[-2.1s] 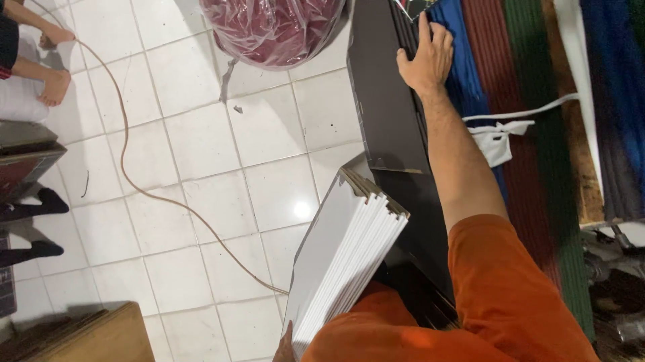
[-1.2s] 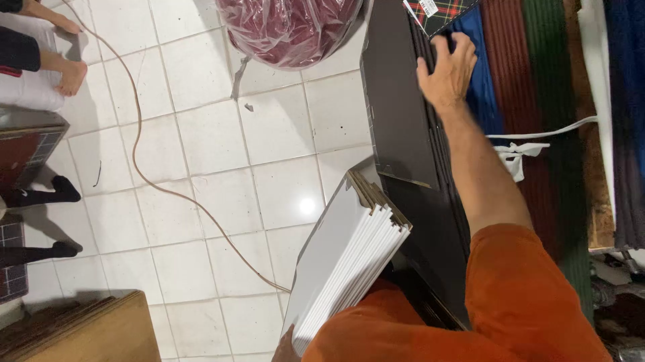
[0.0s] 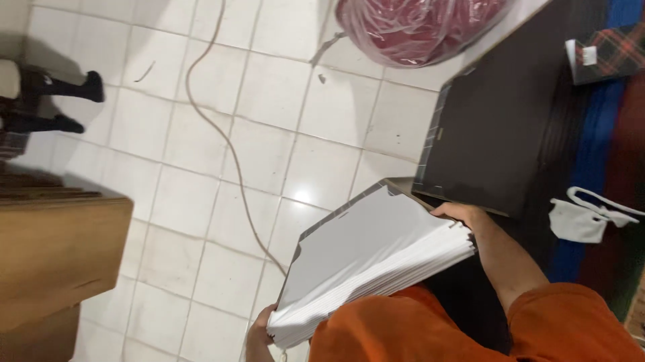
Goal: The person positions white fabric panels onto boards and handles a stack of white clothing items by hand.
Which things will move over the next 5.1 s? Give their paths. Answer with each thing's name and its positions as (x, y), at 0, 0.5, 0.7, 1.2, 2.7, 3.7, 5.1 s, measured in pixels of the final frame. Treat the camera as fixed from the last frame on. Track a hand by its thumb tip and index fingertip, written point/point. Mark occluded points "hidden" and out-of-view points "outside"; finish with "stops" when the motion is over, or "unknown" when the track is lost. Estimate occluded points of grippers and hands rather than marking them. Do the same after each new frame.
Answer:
stack of white fabric-covered boards: (368, 259) (393, 252) (389, 252) (289, 232) outside outside outside
left hand: (278, 302)/(287, 313) (276, 259)/(283, 266) (272, 232)/(275, 241) (239, 196)/(234, 202) (318, 353)/(312, 314) (357, 349)/(356, 323) outside
right hand: (430, 211)/(439, 218) (451, 231)/(450, 227) (440, 233)/(446, 238) (405, 260)/(411, 275) outside outside outside

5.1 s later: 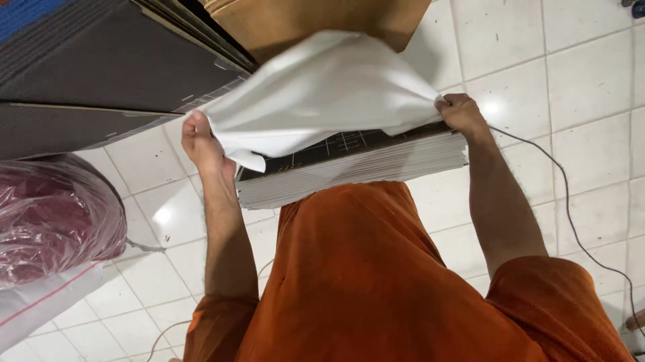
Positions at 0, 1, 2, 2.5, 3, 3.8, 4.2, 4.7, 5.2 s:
white fabric panel: hidden hidden (323, 90) (339, 93) (338, 80) (329, 59) (331, 15) (331, 15) hidden
white fabric panel: hidden hidden hidden hidden hidden hidden (321, 107) (331, 87) (335, 74)
left hand: (194, 114)/(201, 118) (251, 163)/(239, 165) (170, 69)/(172, 70) (181, 91)/(171, 81) (240, 155)/(235, 156) (290, 126)/(290, 118) (192, 91)/(194, 92) (156, 107)/(174, 90) (242, 156)/(235, 153)
right hand: (436, 102)/(438, 106) (434, 126)/(456, 118) (423, 119)/(428, 115) (488, 30)/(493, 28) (439, 122)/(447, 107) (375, 120)/(379, 122) (427, 111)/(432, 107) (487, 23)/(479, 19) (434, 129)/(448, 117)

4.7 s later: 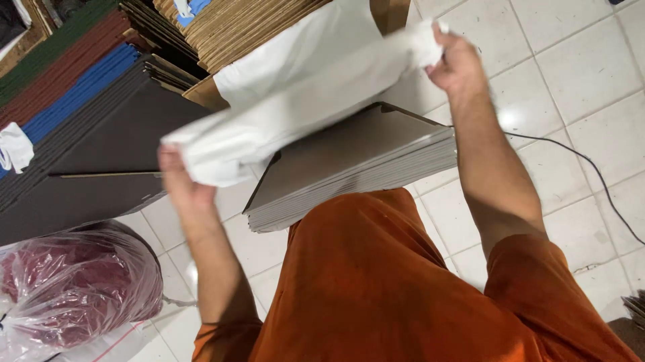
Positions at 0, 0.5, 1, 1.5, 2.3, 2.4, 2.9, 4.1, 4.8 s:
white fabric panel: (307, 106) (321, 103) (318, 102) (317, 102) (307, 59) (307, 59) hidden hidden hidden
white fabric panel: hidden hidden hidden hidden (315, 136) (314, 136) (293, 102) (318, 110) (302, 68)
left hand: (168, 147)/(182, 133) (254, 192)/(248, 191) (265, 196)/(252, 198) (260, 193)/(254, 195) (216, 137)/(218, 139) (202, 137)/(207, 140) (144, 142)/(137, 133) (266, 197)/(256, 191) (206, 140)/(209, 141)
right hand: (433, 30)/(429, 29) (423, 135)/(436, 122) (428, 137)/(441, 128) (419, 133)/(423, 133) (420, 124)/(426, 123) (423, 123)/(428, 122) (441, 38)/(436, 32) (383, 120)/(396, 112) (423, 125)/(429, 126)

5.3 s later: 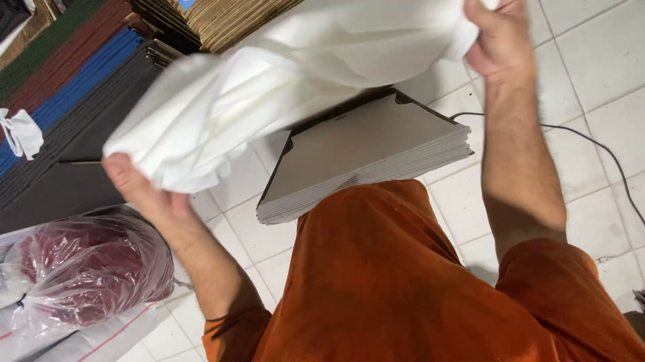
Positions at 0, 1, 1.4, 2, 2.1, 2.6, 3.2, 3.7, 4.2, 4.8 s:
white fabric panel: (292, 75) (325, 92) (320, 83) (312, 39) (312, 39) hidden hidden hidden hidden hidden
white fabric panel: hidden hidden hidden (337, 119) (337, 110) (316, 89) (336, 95) (318, 85) (312, 40) hidden
white fabric panel: hidden hidden hidden hidden hidden hidden hidden hidden (340, 130) (310, 83)
left hand: (153, 162)/(140, 138) (276, 180)/(264, 182) (298, 140)/(286, 133) (230, 127)/(231, 128) (229, 130)/(230, 131) (224, 149)/(216, 149) (272, 189)/(258, 191) (277, 183)/(267, 180) (259, 144)/(247, 142) (165, 111)/(173, 101)
right hand: (457, 2)/outside (404, 117)/(414, 111) (388, 125)/(400, 117) (451, 88)/(457, 92) (454, 68)/(460, 77) (446, 76)/(461, 73) (437, 131)/(453, 124) (362, 84)/(369, 80) (423, 112)/(433, 106) (450, 11)/(462, 13)

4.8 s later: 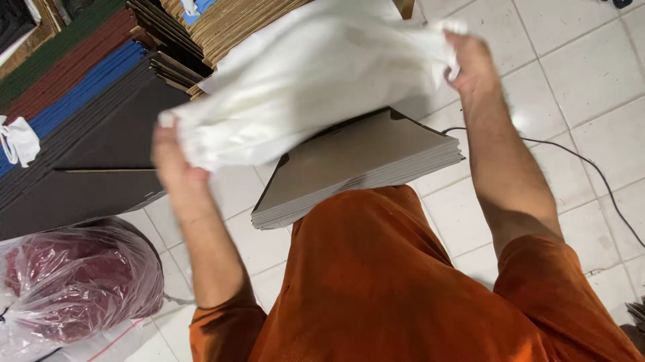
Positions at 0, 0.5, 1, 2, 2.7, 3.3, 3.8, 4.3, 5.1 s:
white fabric panel: (312, 96) (322, 103) (329, 113) (316, 97) (307, 56) hidden hidden hidden hidden
white fabric panel: hidden hidden hidden hidden (332, 125) (308, 103) (322, 103) (316, 96) (309, 86)
left hand: (171, 119)/(180, 110) (251, 180)/(234, 177) (272, 196)/(256, 199) (272, 143)/(256, 141) (229, 150)/(229, 153) (220, 170)/(209, 168) (273, 195)/(256, 199) (268, 188)/(261, 190) (231, 131)/(229, 127)
right hand: (444, 32)/(455, 34) (426, 111)/(442, 105) (426, 137)/(447, 133) (400, 134)/(406, 134) (439, 88)/(446, 91) (431, 83)/(444, 69) (420, 142)/(446, 129) (391, 130)/(402, 118) (418, 134)/(427, 129)

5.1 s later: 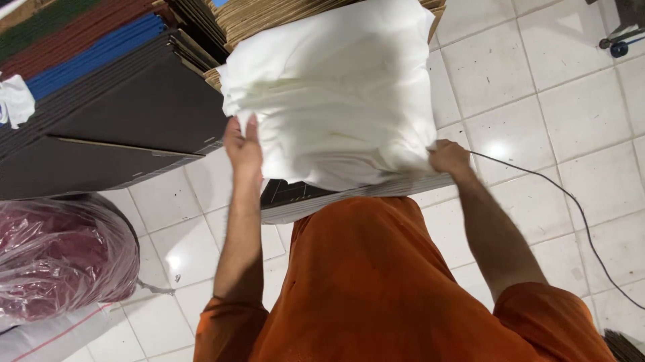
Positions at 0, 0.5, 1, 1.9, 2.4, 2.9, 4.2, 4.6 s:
white fabric panel: (333, 90) (330, 51) hidden hidden hidden hidden hidden hidden
white fabric panel: hidden (349, 127) (336, 82) (337, 102) (333, 95) (333, 91) hidden hidden
left hand: (249, 123)/(247, 119) (241, 109)/(244, 112) (171, 112)/(162, 99) (272, 188)/(266, 192) (272, 181)/(263, 182) (286, 138)/(280, 131) (245, 170)/(242, 163) (264, 195)/(257, 194)
right hand: (426, 151)/(434, 147) (455, 114)/(462, 120) (488, 58)/(489, 45) (431, 156)/(443, 151) (372, 124)/(391, 117) (417, 142)/(426, 144) (437, 128)/(449, 119) (432, 160)/(448, 154)

